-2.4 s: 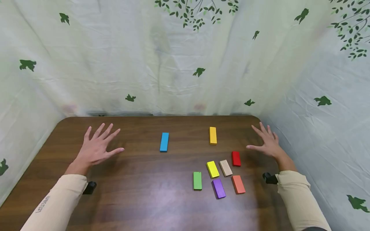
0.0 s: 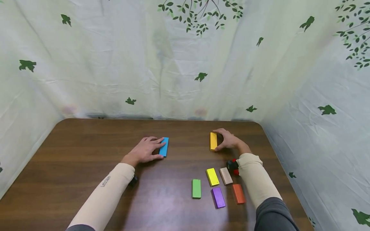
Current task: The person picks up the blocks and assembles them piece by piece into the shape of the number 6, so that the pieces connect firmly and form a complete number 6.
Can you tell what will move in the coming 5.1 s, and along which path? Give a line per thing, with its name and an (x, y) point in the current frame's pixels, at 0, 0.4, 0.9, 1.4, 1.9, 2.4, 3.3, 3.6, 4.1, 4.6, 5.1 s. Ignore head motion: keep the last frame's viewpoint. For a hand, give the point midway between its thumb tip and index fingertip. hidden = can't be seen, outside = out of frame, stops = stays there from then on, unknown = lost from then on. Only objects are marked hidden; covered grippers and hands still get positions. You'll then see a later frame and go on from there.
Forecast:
orange-yellow block: (213, 141) (214, 141) (213, 142) (212, 141) (204, 140) (193, 138) (183, 135) (182, 135) (179, 134) (175, 132) (172, 130)
right hand: (208, 140) (208, 141) (208, 141) (206, 141) (198, 140) (188, 138) (177, 135) (177, 135) (174, 133) (170, 131) (167, 129)

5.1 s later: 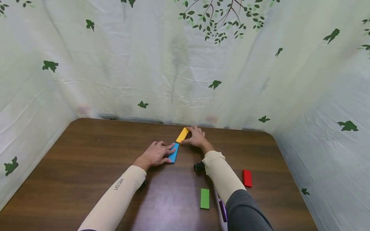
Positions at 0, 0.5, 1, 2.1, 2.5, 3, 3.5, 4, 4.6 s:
right hand: (177, 134) (175, 133) (175, 133) (192, 133) (207, 139) (227, 158) (238, 170) (241, 174) (241, 171)

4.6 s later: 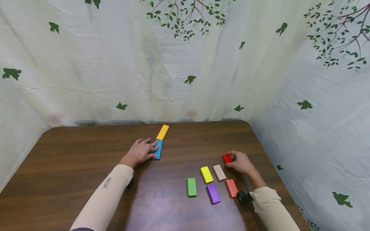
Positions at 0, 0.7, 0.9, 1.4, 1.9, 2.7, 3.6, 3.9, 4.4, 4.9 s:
red block: (228, 160) (225, 159) (222, 158) (211, 156) (195, 155) (174, 158) (162, 164) (162, 164) (159, 165) (158, 165)
right hand: (221, 159) (218, 158) (215, 157) (203, 156) (187, 155) (166, 159) (156, 165) (155, 165) (153, 166) (151, 165)

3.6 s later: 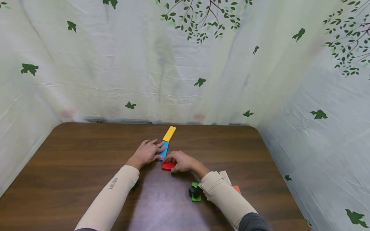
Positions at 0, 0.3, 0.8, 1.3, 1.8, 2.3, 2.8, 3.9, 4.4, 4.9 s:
right hand: (162, 166) (161, 166) (159, 166) (158, 166) (158, 165) (160, 164) (162, 164) (180, 173) (190, 189) (192, 191)

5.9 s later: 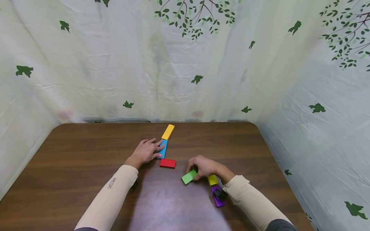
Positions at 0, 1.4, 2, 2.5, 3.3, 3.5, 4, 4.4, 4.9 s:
green block: (190, 176) (183, 164) stops
right hand: (185, 177) (179, 166) (177, 166) (180, 163) (203, 173) (204, 174) (202, 175) (201, 174) (199, 173)

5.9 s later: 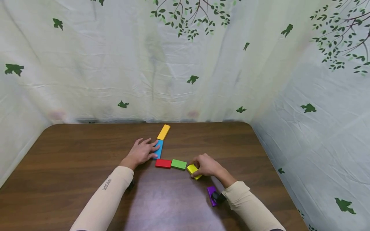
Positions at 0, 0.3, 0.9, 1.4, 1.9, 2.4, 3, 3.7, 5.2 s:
beige wooden block: (222, 176) (222, 176) (222, 176) (222, 176) (222, 176) (222, 176) (222, 176) (222, 176) (215, 176)
right hand: (184, 171) (184, 170) (186, 173) (186, 176) (185, 176) (184, 176) (195, 171) (211, 175) (205, 174)

